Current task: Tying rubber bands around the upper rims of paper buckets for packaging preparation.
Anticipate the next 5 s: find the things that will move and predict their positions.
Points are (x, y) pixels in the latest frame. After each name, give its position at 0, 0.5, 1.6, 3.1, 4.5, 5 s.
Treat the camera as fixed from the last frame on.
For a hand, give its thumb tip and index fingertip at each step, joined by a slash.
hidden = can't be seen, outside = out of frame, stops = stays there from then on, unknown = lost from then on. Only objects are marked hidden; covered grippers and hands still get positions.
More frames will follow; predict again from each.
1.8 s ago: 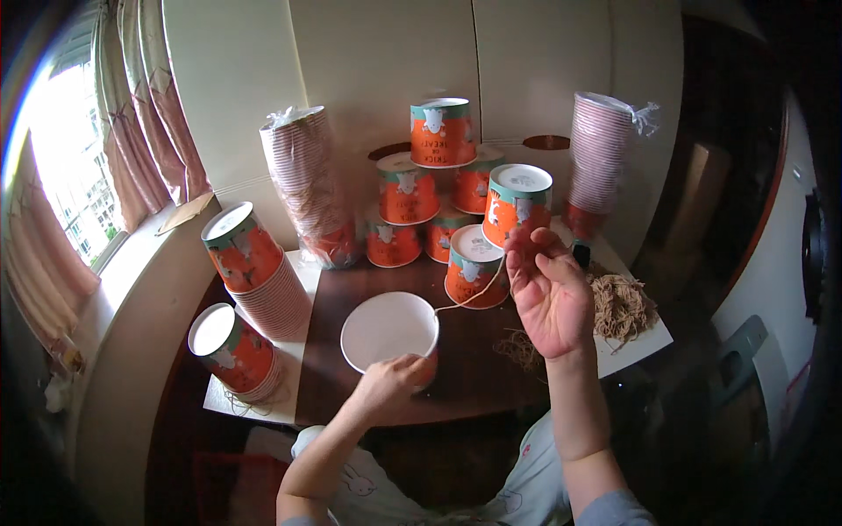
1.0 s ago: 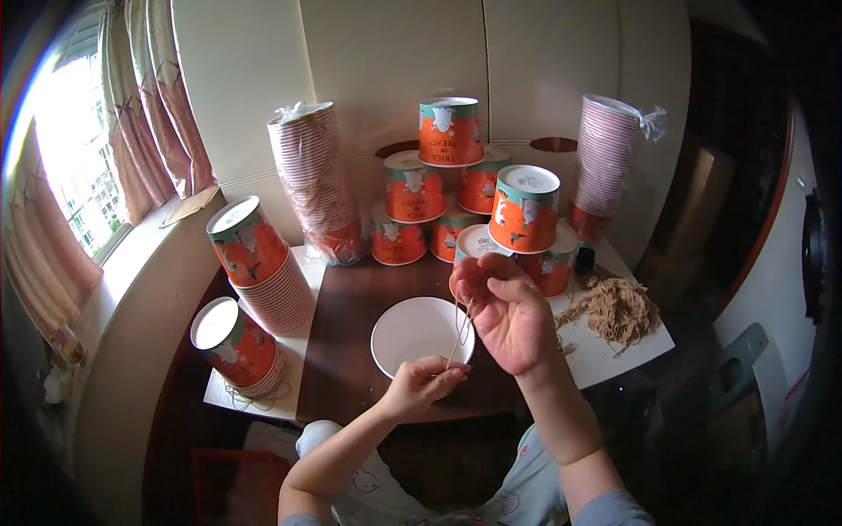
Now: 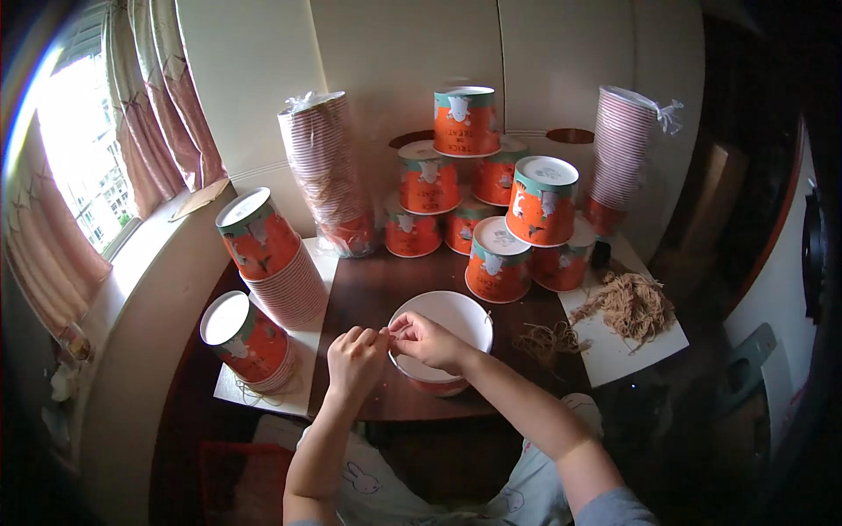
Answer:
orange paper bucket: (441, 345) (432, 346) (433, 345) (438, 343) (452, 334) (463, 334)
piece of twine: (387, 331) (393, 345) (387, 352) (393, 349) (386, 347) (427, 358)
left hand: (384, 339)/(381, 342) (390, 351)/(387, 344) (381, 361)/(378, 354) (377, 356)/(372, 352) (347, 330)/(347, 332) (425, 368)/(421, 360)
right hand: (390, 339)/(389, 329) (397, 345)/(399, 342) (393, 352)/(394, 351) (404, 344)/(402, 338) (424, 367)/(420, 352) (442, 369)/(437, 354)

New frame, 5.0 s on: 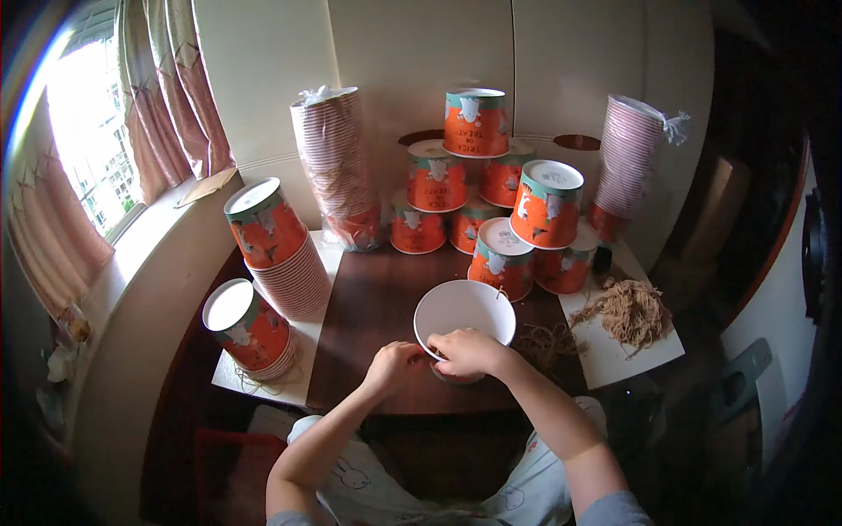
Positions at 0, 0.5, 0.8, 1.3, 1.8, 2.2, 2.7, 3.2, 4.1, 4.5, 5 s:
orange paper bucket: (464, 330) (482, 322) stops
piece of twine: (428, 352) (426, 355) (439, 343) (449, 332) (446, 339) (448, 327) (439, 344) (438, 338) stops
left hand: (425, 363)/(422, 354) (401, 376)/(403, 376) (376, 329)/(389, 341) (447, 342)/(449, 340) (439, 339)/(445, 345) (438, 333)/(443, 338) (434, 339)/(432, 337) (427, 336)/(424, 331) (425, 337)/(427, 329) (430, 342)/(433, 333) (434, 340)/(433, 331)
right hand: (442, 364)/(437, 349) (454, 359)/(458, 343) (470, 334)/(461, 325) (463, 322)/(451, 323) (456, 343)/(451, 335) (462, 325)/(466, 322) (445, 352)/(449, 344) (441, 339)/(446, 329) stops

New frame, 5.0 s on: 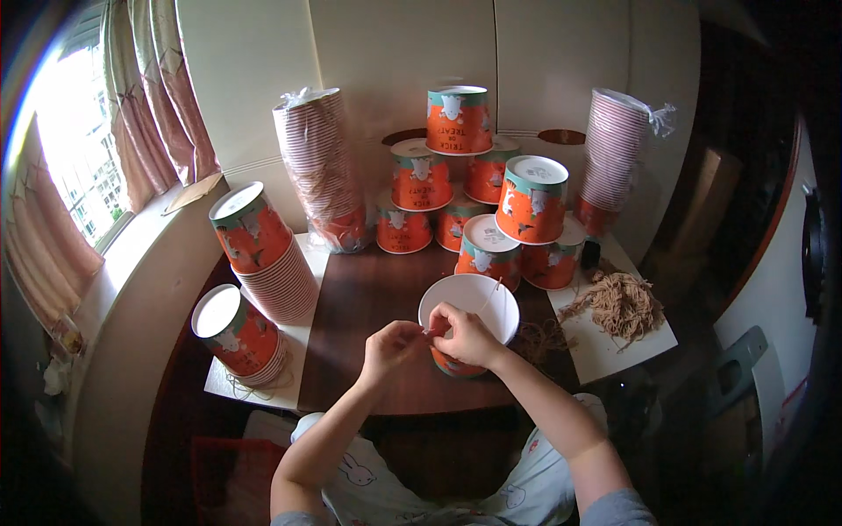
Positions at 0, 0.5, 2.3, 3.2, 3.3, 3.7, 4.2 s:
left hand: (422, 340)/(421, 331) (416, 339)/(410, 330) (413, 330)/(413, 330) (415, 333)/(414, 334) (414, 333)/(411, 335) (403, 325)/(399, 328) (411, 331)/(407, 334)

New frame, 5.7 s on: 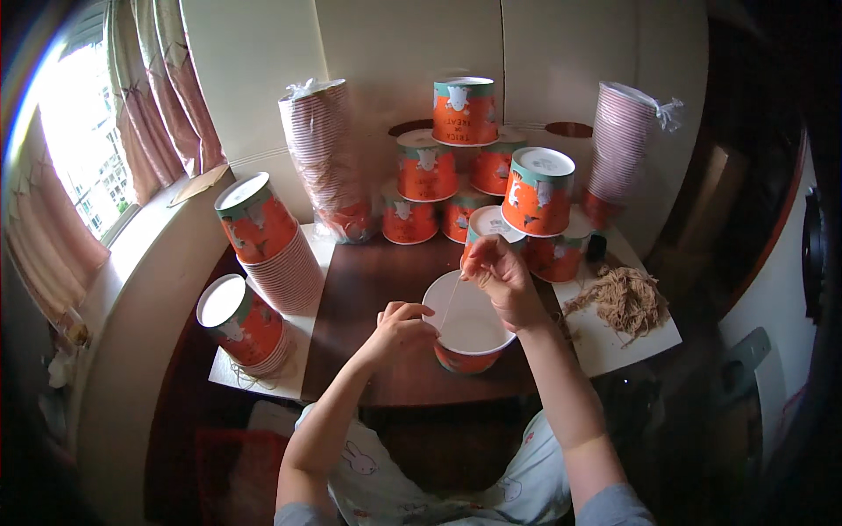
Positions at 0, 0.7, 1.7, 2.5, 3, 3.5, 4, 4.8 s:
orange paper bucket: (470, 322) (478, 327) (486, 334) (206, 264) (242, 310) (226, 310) stops
orange paper bucket: (538, 192) (538, 192) (538, 192) (538, 192) (538, 192) (538, 192) (549, 190) (483, 251)
left hand: (430, 344)/(433, 334) (450, 353)/(451, 345) (444, 332)/(437, 340) (187, 308)/(183, 307) (229, 349)/(226, 345) (273, 316)/(262, 301) (556, 223)/(566, 186) (420, 268)/(423, 271)
right hand: (469, 266)/(472, 253) (464, 267)/(465, 256) (475, 280)/(475, 268) (255, 370)/(246, 361) (295, 407)/(284, 392) (464, 346)/(457, 339) (493, 330)/(498, 328) (539, 283)/(529, 273)

